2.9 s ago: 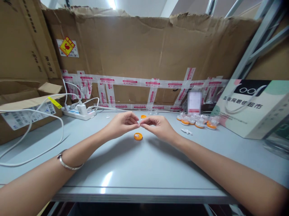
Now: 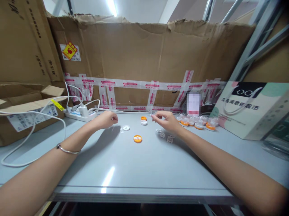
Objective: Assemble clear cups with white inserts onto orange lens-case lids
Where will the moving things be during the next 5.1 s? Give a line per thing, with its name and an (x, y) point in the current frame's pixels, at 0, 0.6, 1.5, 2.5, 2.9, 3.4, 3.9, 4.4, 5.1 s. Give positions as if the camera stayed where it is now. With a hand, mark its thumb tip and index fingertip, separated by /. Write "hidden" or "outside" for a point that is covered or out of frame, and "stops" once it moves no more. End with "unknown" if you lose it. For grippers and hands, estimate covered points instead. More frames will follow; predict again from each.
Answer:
white round collar: (144, 122) (144, 122) (141, 127) (137, 125) (137, 131) (137, 134) (138, 135) stops
left hand: (118, 121)/(118, 123) (129, 130)/(130, 130) (139, 121)/(139, 125) (138, 126)/(136, 127) (136, 133)/(135, 132) (136, 136)/(135, 136) (137, 137)/(136, 137) (137, 137)/(137, 138) (135, 137)/(139, 139)
right hand: (152, 116)/(154, 122) (152, 122)/(147, 121) (144, 126)/(145, 127) (140, 136)/(142, 126) (138, 145)/(141, 130) stops

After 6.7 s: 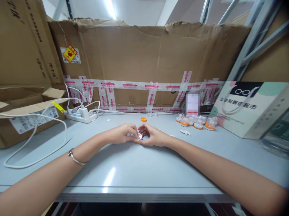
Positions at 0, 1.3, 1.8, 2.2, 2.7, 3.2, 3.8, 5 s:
white lens-holder stem: hidden (178, 130) (178, 131) (153, 118) (142, 120) (135, 114) (143, 128) (142, 123)
white lens basket: hidden (162, 136) (162, 136) (162, 136) (162, 135) (161, 135) (145, 127) (143, 123)
left hand: (137, 141)/(140, 141) (123, 130)/(125, 131) (124, 128)/(125, 129) (131, 122)/(133, 118) (142, 126)/(144, 115) (135, 120)/(135, 110) (142, 134)/(148, 125) (141, 128)/(145, 118)
right hand: (139, 144)/(138, 131) (168, 125)/(172, 125) (178, 135)/(180, 131) (153, 119)/(154, 120) (143, 117)/(142, 121) (160, 135)/(164, 133) (144, 125)/(146, 123) (144, 119)/(141, 118)

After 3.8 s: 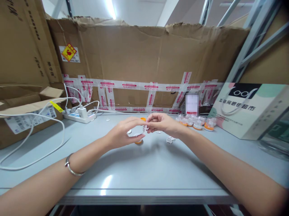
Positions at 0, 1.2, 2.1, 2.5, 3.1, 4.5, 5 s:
white lens-holder stem: (144, 129) (143, 123) (143, 120) (142, 122) (141, 123) (139, 119) (139, 118)
white lens basket: (146, 128) (144, 123) (142, 120) (141, 122) (140, 123) (139, 119) (138, 118)
left hand: (143, 135)/(149, 126) (142, 129)/(145, 119) (141, 125)/(146, 115) (142, 126)/(145, 118) (144, 128)/(146, 119) (140, 125)/(142, 115) (140, 124)/(141, 112)
right hand: (145, 126)/(147, 124) (145, 120)/(142, 118) (145, 119)/(142, 118) (144, 120)/(141, 119) (143, 121)/(139, 121) (160, 134)/(158, 129) (161, 132)/(159, 133)

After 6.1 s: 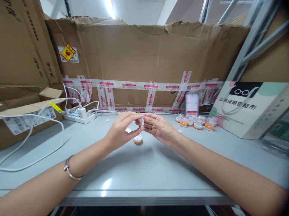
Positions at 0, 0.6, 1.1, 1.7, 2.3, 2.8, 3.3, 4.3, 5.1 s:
white lens-holder stem: (142, 122) (141, 119) (140, 121) (139, 124) (139, 124) (139, 123) (142, 121) (137, 133) (138, 134)
white lens basket: (141, 122) (141, 119) (139, 121) (138, 124) (138, 124) (139, 124) (141, 121) (137, 133) (137, 134)
white lens basket: (143, 122) (142, 119) (141, 121) (140, 124) (140, 124) (140, 123) (143, 121) (138, 133) (138, 134)
left hand: (142, 126)/(146, 118) (141, 124)/(144, 115) (140, 125)/(143, 117) (142, 128)/(143, 120) (142, 127)/(142, 119) (141, 127)/(140, 120) (136, 144)/(134, 132) (140, 142)/(136, 139) (142, 142)/(136, 138)
right hand: (144, 117)/(141, 116) (143, 119)/(142, 116) (142, 120)/(139, 118) (140, 122)/(137, 123) (140, 121)/(138, 122) (140, 123)/(137, 122) (141, 123)/(141, 121) (138, 136)/(135, 134) (137, 136)/(135, 131)

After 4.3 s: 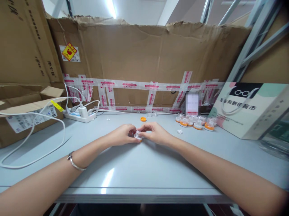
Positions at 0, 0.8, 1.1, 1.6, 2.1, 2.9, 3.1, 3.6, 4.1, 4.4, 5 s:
orange lens-case lid: (138, 140) (138, 140) (137, 139) (136, 128) (138, 122) (141, 125) stops
white round collar: (138, 137) (138, 137) (137, 137) (136, 126) (138, 119) (141, 123) (141, 123) (142, 123) (141, 122) (142, 124) (143, 123)
white lens-holder stem: (138, 133) (138, 133) (138, 133) (136, 122) (139, 115) (143, 117) (143, 117) (144, 117) (142, 116) (144, 117) (145, 117)
white lens basket: (137, 133) (137, 133) (138, 133) (136, 122) (138, 115) (142, 117) (142, 117) (143, 117) (141, 116) (143, 117) (144, 117)
white lens basket: (139, 133) (139, 133) (139, 133) (137, 122) (140, 115) (144, 117) (144, 117) (145, 117) (143, 116) (145, 117) (146, 117)
clear plastic cup: (155, 114) (155, 114) (155, 114) (153, 110) (151, 100) (142, 113) (142, 113) (142, 114) (141, 114) (143, 115) (145, 115)
left hand: (141, 141)/(137, 138) (142, 141)/(137, 138) (142, 141)/(138, 137) (141, 130)/(139, 126) (142, 122)/(143, 119) (145, 125)/(148, 122) (145, 126)/(146, 120) (146, 126)/(146, 122) (143, 125)/(145, 121) (142, 124)/(147, 121) (147, 128)/(148, 121)
right hand: (138, 135)/(136, 133) (137, 135)/(136, 130) (157, 110)/(157, 110) (153, 113)/(153, 110) (151, 100)/(152, 95) (145, 116)/(144, 110) (146, 117)/(144, 110) (146, 118)/(143, 111) (145, 128)/(140, 108) (146, 129)/(141, 109) (148, 127)/(143, 111)

